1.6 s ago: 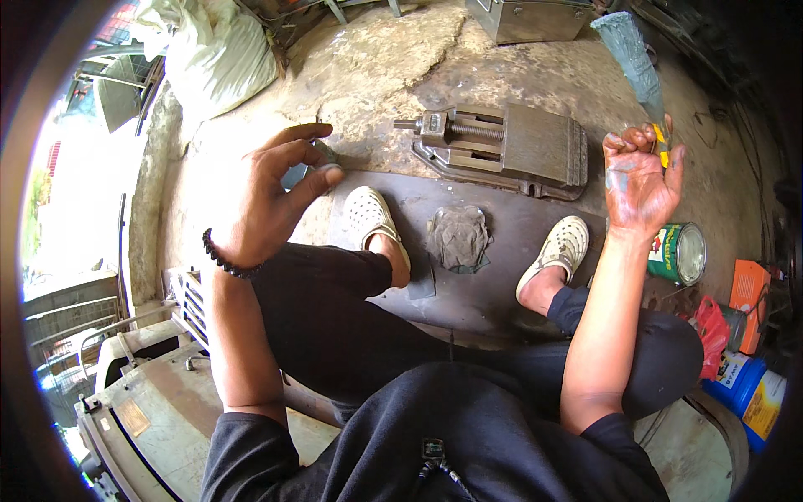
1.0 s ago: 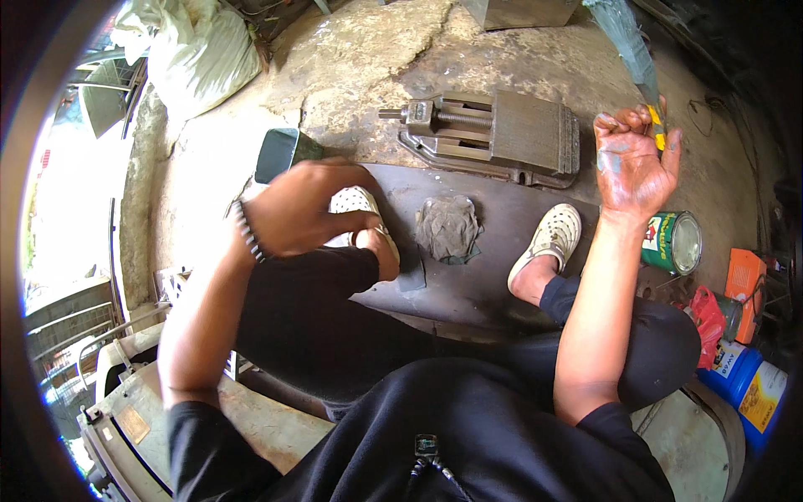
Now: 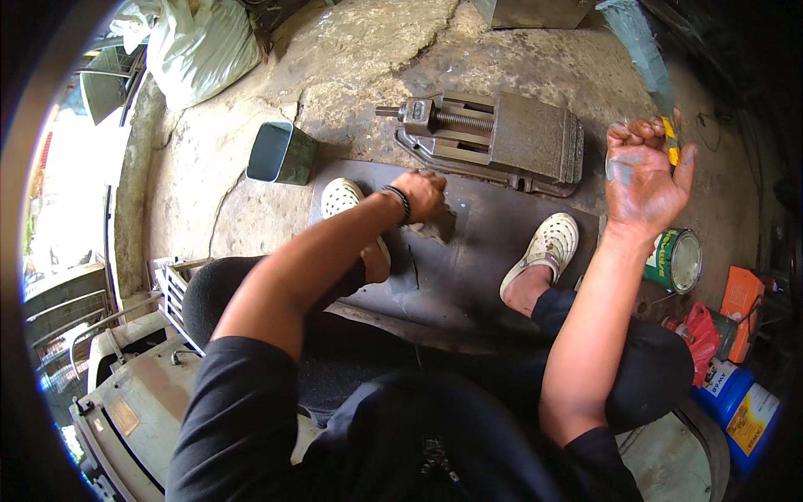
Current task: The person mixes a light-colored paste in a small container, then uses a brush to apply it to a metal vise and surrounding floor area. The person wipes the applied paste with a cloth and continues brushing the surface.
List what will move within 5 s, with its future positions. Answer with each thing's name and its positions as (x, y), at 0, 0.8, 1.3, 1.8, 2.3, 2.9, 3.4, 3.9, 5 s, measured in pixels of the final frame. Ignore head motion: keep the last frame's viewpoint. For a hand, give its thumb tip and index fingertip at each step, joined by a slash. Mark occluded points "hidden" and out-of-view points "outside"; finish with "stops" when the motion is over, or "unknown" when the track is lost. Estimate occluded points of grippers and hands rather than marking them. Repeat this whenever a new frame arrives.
gray cloth rag: (434, 221) (508, 191) (482, 185) (475, 187) (403, 167) (474, 184) (422, 168) (371, 138) (429, 193)
paintbrush with yellow and black handle: (657, 84) (667, 140) (652, 143) (641, 132) (623, 110) (613, 118) (597, 100) (598, 107) (595, 107)
left hand: (442, 212)/(431, 203) (506, 211)/(503, 189) (495, 208)/(501, 183) (495, 205)/(501, 185) (413, 188)/(415, 167) (496, 205)/(497, 182) (442, 193)/(447, 171) (389, 152)/(381, 135) (466, 195)/(453, 174)
right hand: (697, 153)/(673, 110) (694, 196)/(678, 160) (683, 193)/(665, 159) (672, 181)/(650, 148) (661, 159)/(635, 126) (653, 160)/(626, 129) (643, 141)/(612, 108) (640, 146)/(610, 116) (640, 148)/(612, 120)

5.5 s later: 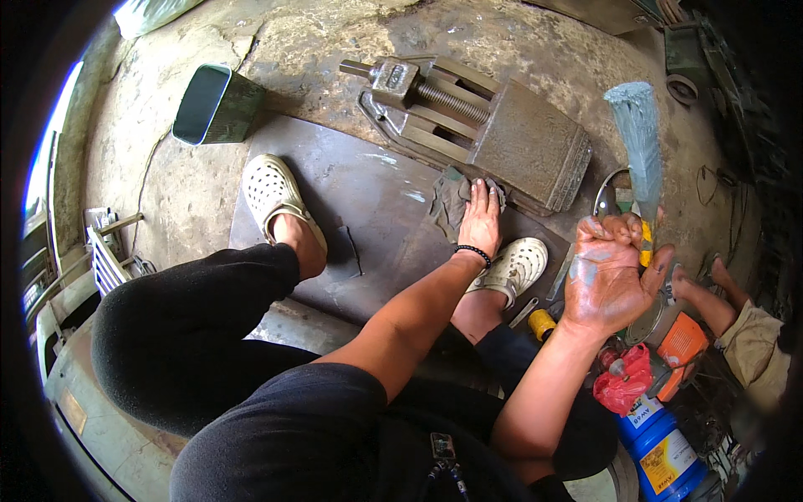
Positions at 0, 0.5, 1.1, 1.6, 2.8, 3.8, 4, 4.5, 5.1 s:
gray cloth rag: (454, 202) (504, 204) (528, 216) (521, 208) (485, 195) (482, 184) (476, 182) (481, 187) (463, 199)
paintbrush with yellow and black handle: (646, 179) (667, 199) (678, 216) (692, 200) (712, 181) (673, 154) (656, 133) (668, 170) (678, 187)
left hand: (490, 216)/(490, 187) (516, 237)/(531, 210) (545, 241)/(556, 224) (514, 222)/(522, 206) (494, 230)/(499, 209) (476, 210)/(485, 197) (470, 216)/(481, 206) (479, 214)/(491, 180) (454, 217)/(466, 201)
right hand: (672, 252)/(660, 206) (669, 258)/(657, 245) (671, 266)/(660, 257) (687, 254)/(676, 245) (711, 252)/(696, 239) (691, 234)/(667, 222) (682, 214)/(657, 198) (687, 247)/(661, 236) (685, 260)/(677, 227)

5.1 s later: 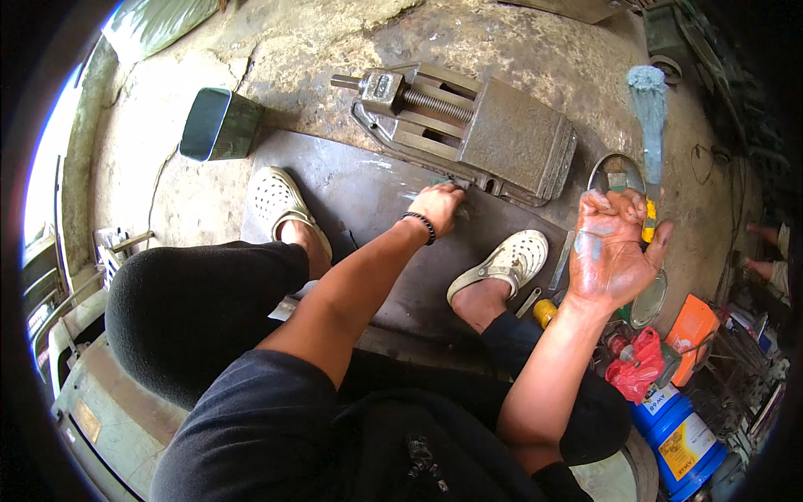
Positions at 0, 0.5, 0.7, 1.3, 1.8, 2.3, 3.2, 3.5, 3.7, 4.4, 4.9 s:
gray cloth rag: (458, 197) (468, 186) (471, 187) (465, 186) (379, 193) (199, 192) (208, 157) stops
paintbrush with yellow and black handle: (652, 154) (642, 164) (640, 159) (638, 150) (623, 117) (572, 141) (434, 108) (414, 116) (429, 111) (428, 90) (420, 40)
left hand: (451, 215)/(462, 199) (479, 202)/(476, 174) (476, 204)/(478, 177) (478, 198)/(479, 180) (354, 176)/(368, 173) (207, 191)/(221, 178) (255, 204)/(257, 189) (258, 198)/(260, 181) (260, 200)/(264, 183) stops
right hand: (671, 225)/(656, 193) (665, 229)/(653, 195) (662, 225)/(650, 197) (663, 219)/(650, 182) (666, 200)/(647, 149) (629, 212)/(601, 164) (473, 59)/(457, 78) (441, 73)/(436, 91) (457, 74)/(450, 88) (448, 51)/(445, 65) (432, 37)/(437, 29)

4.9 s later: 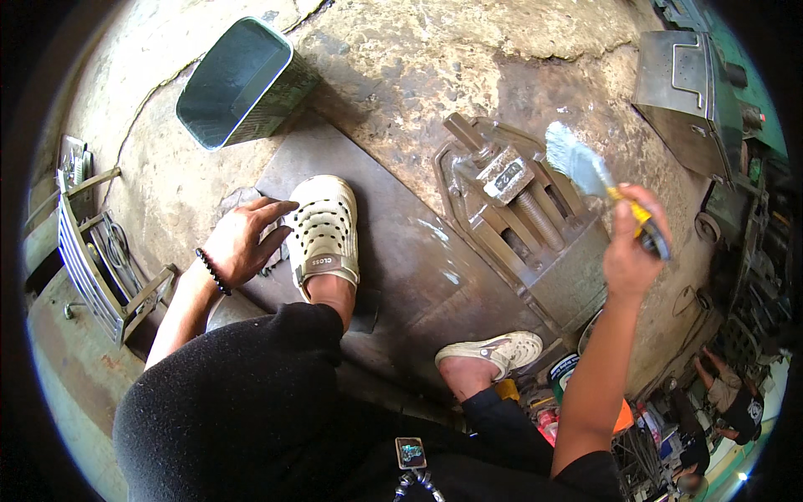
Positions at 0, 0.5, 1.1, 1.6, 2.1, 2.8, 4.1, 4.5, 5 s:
paintbrush with yellow and black handle: (598, 179) (492, 265) (538, 204) (547, 209) (530, 208) (578, 159) (480, 258) (578, 175) (467, 260)
left hand: (285, 231)/(293, 207) (289, 230)/(299, 205) (293, 228)/(304, 203) (297, 229)/(308, 204) (299, 229)/(309, 204) (300, 232)/(311, 207) stops
right hand: (616, 196)/(623, 185) (481, 302)/(498, 281) (528, 229)/(540, 216) (554, 218)/(563, 207) (511, 240)/(525, 229) (589, 160)/(595, 155) (472, 287)/(487, 270) (586, 176)/(592, 168) (458, 293)/(469, 278)

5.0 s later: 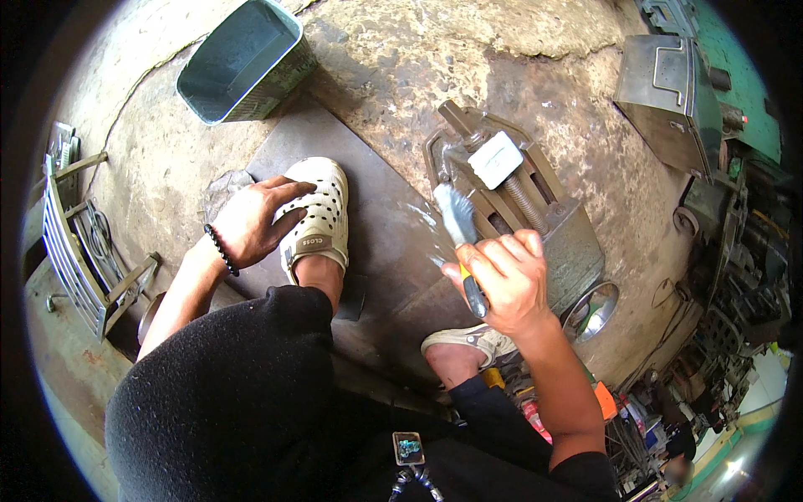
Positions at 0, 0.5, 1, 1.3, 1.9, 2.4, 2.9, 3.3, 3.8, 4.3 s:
paintbrush with yellow and black handle: (460, 236) (460, 216) (480, 209) (459, 217) (475, 219) (525, 202) (518, 198) (515, 203) (573, 139) (554, 128)
left hand: (299, 212)/(310, 188) (300, 212)/(310, 188) (299, 218)/(312, 191) (301, 219)/(314, 194) (300, 212)/(312, 187) (298, 211)/(310, 186) (297, 210)/(310, 184) (296, 210)/(306, 187) (295, 200)/(303, 179) (287, 188)/(298, 164)
right hand: (451, 269)/(463, 253) (461, 248)/(468, 226) (473, 242)/(481, 222) (460, 247)/(464, 230) (479, 247)/(488, 231) (528, 228)/(539, 213) (533, 207)/(540, 200) (546, 208)/(549, 194) (596, 136)/(595, 133) (559, 135)/(562, 127)

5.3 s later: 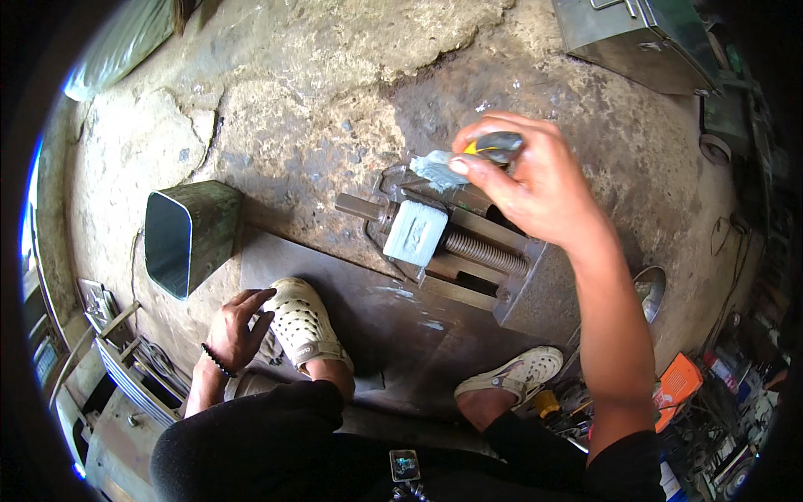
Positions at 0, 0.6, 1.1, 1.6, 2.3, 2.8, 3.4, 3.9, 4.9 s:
paintbrush with yellow and black handle: (460, 161) (438, 177) (441, 181) (459, 255) (439, 230) (452, 270) (447, 255) (444, 238) (424, 274)
left hand: (268, 317)/(272, 293) (264, 317)/(266, 293) (262, 317)/(264, 295) (269, 315)/(270, 292) (273, 315)/(274, 290) (289, 297)/(293, 272) (331, 309)/(333, 281) (341, 317)/(347, 295) (328, 306)/(333, 287)
right hand: (458, 170)/(463, 160) (436, 178)/(446, 172) (434, 195)/(445, 181) (468, 279)/(475, 246) (454, 257)/(452, 233) (484, 246)/(485, 236) (469, 219)/(473, 213) (458, 261)/(463, 242) (435, 300)/(429, 275)

